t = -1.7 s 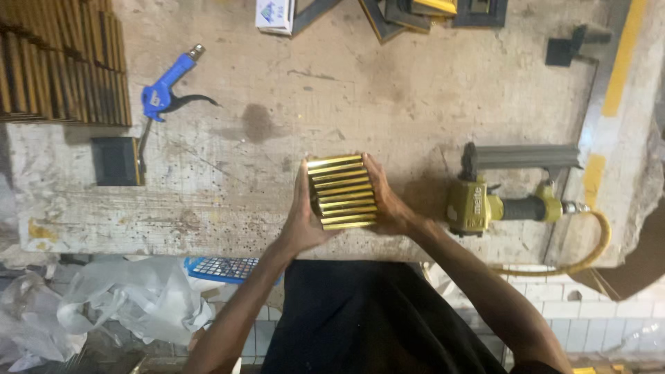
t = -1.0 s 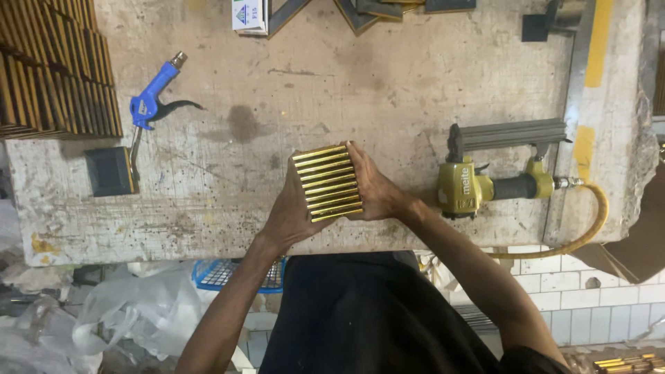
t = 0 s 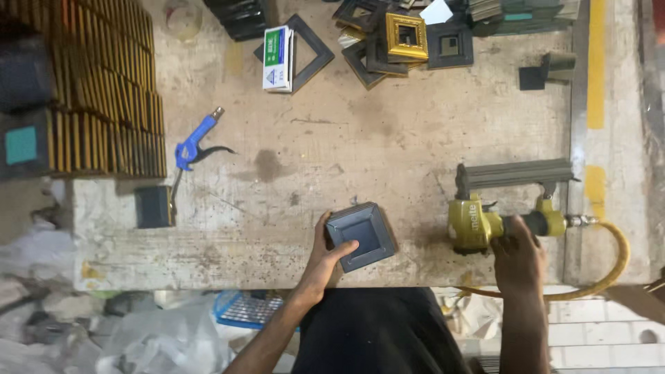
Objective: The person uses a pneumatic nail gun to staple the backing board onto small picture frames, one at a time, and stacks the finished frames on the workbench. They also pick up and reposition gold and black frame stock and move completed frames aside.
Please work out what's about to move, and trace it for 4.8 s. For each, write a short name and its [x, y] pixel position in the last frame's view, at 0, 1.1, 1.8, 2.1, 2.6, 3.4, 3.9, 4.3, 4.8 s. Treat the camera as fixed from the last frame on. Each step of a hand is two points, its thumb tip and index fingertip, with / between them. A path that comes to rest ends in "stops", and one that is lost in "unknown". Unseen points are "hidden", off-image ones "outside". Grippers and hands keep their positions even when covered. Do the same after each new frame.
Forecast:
yellow-green pneumatic nail gun: [504, 213] [559, 311] [464, 280] [458, 282] [459, 284] [458, 276] [467, 284] [452, 282] [456, 276]
stack of small gold-edged frames: [361, 237] [381, 229] [380, 230] [380, 231] [380, 227] [380, 231] stops
small black-backed picture frame 1: [361, 237] [371, 221] [363, 221] [357, 222] [315, 197] [284, 169] stops
small black-backed picture frame 2: hidden hidden hidden hidden [382, 230] [381, 238] [357, 214] [346, 170] [346, 170]
left hand: [354, 244]/[331, 213] [386, 276]/[368, 232] [399, 276]/[382, 234] [389, 276]/[377, 235] [361, 249]/[336, 207] [390, 271]/[378, 233] [381, 267]/[358, 222] [381, 268]/[375, 248] [393, 286]/[395, 250]
right hand: [519, 229]/[516, 223] [542, 325]/[543, 290] [448, 320]/[459, 308] [446, 325]/[461, 314] [448, 325]/[466, 319] [444, 321]/[462, 313] [442, 328]/[459, 322] [442, 330]/[446, 309] [444, 318]/[453, 306]

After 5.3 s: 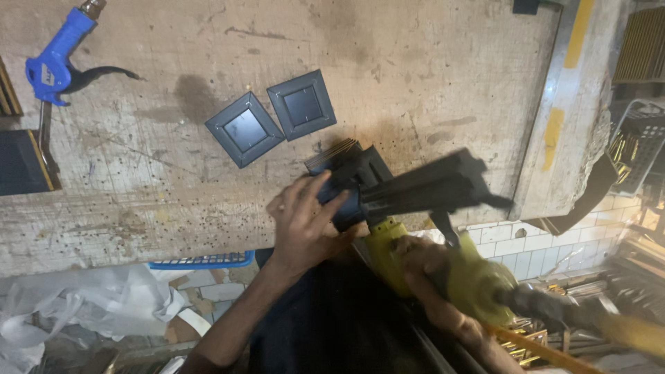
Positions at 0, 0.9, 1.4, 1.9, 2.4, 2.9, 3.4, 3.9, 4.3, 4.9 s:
yellow-green pneumatic nail gun: [436, 241] [438, 237] [437, 240] [431, 235] [432, 238] [433, 213] [433, 184] [453, 189] [429, 240] [430, 240]
stack of small gold-edged frames: [346, 180] [351, 180] [350, 180] [347, 179] [342, 178] [333, 178] [321, 177] [336, 177] [347, 175] [339, 177]
small black-backed picture frame 3: [351, 187] [234, 134] stops
small black-backed picture frame 4: hidden [353, 192] [348, 185] [263, 115] stops
small black-backed picture frame 5: hidden hidden hidden [359, 187] [338, 182] [343, 179] [338, 201] [358, 185] [347, 180] [275, 143]
left hand: [354, 224]/[341, 191] [355, 232]/[356, 189] [359, 225]/[343, 187] [353, 227]/[356, 191] [356, 223]/[359, 185] [337, 206]/[333, 178] [302, 190]/[287, 170] [337, 214]/[318, 173] [355, 212]/[336, 187] [329, 204]/[295, 162]
right hand: [409, 273]/[424, 262] [409, 269]/[430, 262] [407, 271]/[426, 266] [405, 263]/[421, 253] [405, 269]/[427, 260] [410, 247]/[415, 241] [406, 194]/[418, 186] [418, 191]/[443, 185] [411, 259]/[414, 248] [411, 253]/[412, 238]

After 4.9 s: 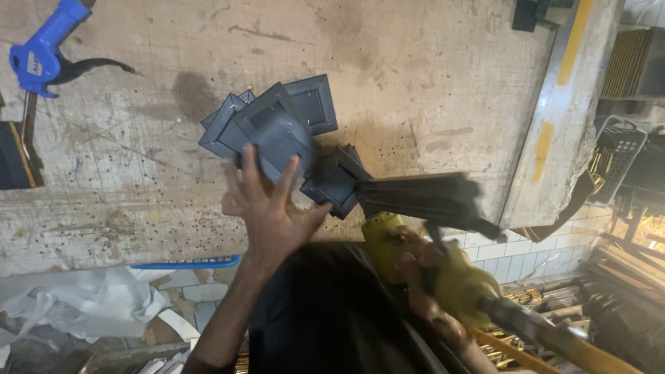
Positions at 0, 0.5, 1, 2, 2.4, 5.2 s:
yellow-green pneumatic nail gun: [426, 247] [409, 225] [414, 235] [417, 229] [404, 230] hidden
small black-backed picture frame 6: [336, 184] [339, 181] [340, 186] [284, 126] stops
left hand: [327, 209]/[294, 166] [339, 218]/[331, 190] [341, 227]/[339, 189] [346, 221]/[346, 185] [350, 219]/[334, 200] [356, 190]/[353, 156]
right hand: [406, 260]/[409, 246] [388, 237]/[397, 235] [396, 252]/[409, 249] [397, 247]/[411, 241] [388, 247]/[401, 242] [379, 178]/[388, 173]

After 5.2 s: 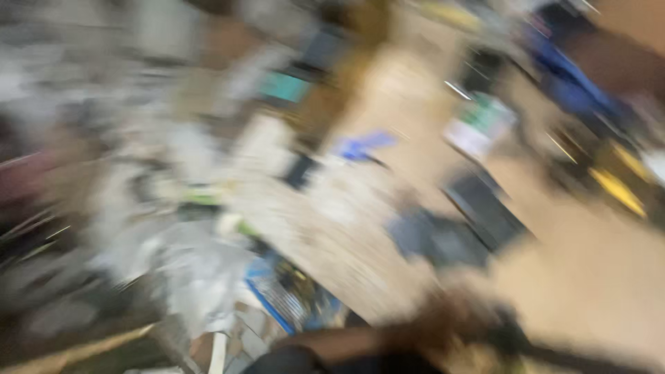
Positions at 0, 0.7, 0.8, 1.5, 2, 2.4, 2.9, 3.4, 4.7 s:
small black-backed picture frame 9: hidden [499, 323] [497, 317] [496, 321] [481, 230] stops
left hand: [480, 345]/[493, 313] [461, 358]/[471, 323] [461, 364]/[469, 321] [463, 357]/[469, 329] [464, 350]/[473, 321] [457, 358]/[477, 331] [461, 363]/[474, 327] [463, 365]/[474, 323] [465, 360]/[469, 321]
right hand: [507, 355]/[521, 355] outside outside outside outside outside outside outside outside

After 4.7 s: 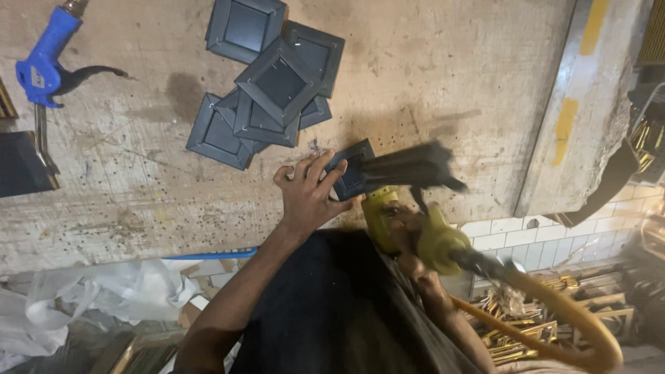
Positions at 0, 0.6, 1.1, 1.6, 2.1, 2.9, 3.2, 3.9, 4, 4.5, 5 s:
yellow-green pneumatic nail gun: [410, 213] [406, 208] [436, 209] [459, 195] [457, 192] [486, 131] stops
small black-backed gold picture frame: [350, 169] [351, 170] [353, 168] [352, 128] [276, 46] [385, 163] [381, 161] outside outside outside outside
left hand: [358, 198]/[342, 166] [360, 199]/[343, 168] [357, 196]/[341, 169] [359, 173]/[336, 130] [219, 73]/[305, 47] [379, 200]/[377, 159] [381, 195]/[355, 132] outside outside outside outside
right hand: [393, 221]/[398, 216] [392, 225]/[398, 222] [418, 220]/[430, 217] [438, 199]/[450, 200] [434, 193]/[444, 195] [450, 172]/[427, 168] [387, 142]/[371, 140] [421, 98]/[400, 83] [426, 92]/[407, 77] outside outside

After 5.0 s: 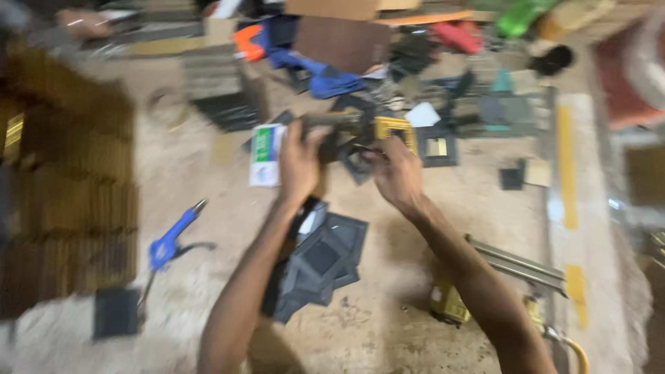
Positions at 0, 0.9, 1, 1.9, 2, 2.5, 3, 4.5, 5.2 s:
yellow-green pneumatic nail gun: [499, 291] [499, 291] [499, 291] [499, 291] [499, 291] [499, 291] [499, 291] [483, 365] outside
small black-backed gold picture frame: [335, 135] [326, 251] [338, 263] [354, 310] [356, 312] [356, 325] [363, 334] [365, 323] [370, 322]
small black backing board: hidden hidden [369, 258] [355, 312] [356, 314] [360, 329] [364, 338] [366, 323] [371, 323]
left hand: [319, 130]/[314, 121] [304, 248]/[315, 246] [313, 258]/[324, 257] [339, 301]/[342, 294] [343, 301]/[343, 297] [345, 316]/[341, 311] [354, 328]/[345, 324] [367, 354]/[354, 322] [377, 356]/[362, 326]
right hand: [372, 146]/[375, 142] [399, 198]/[406, 197] [378, 267]/[382, 273] [360, 324]/[355, 319] [363, 322]/[358, 311] [363, 326]/[390, 317] [363, 327]/[375, 308] [497, 353]/[495, 338] outside

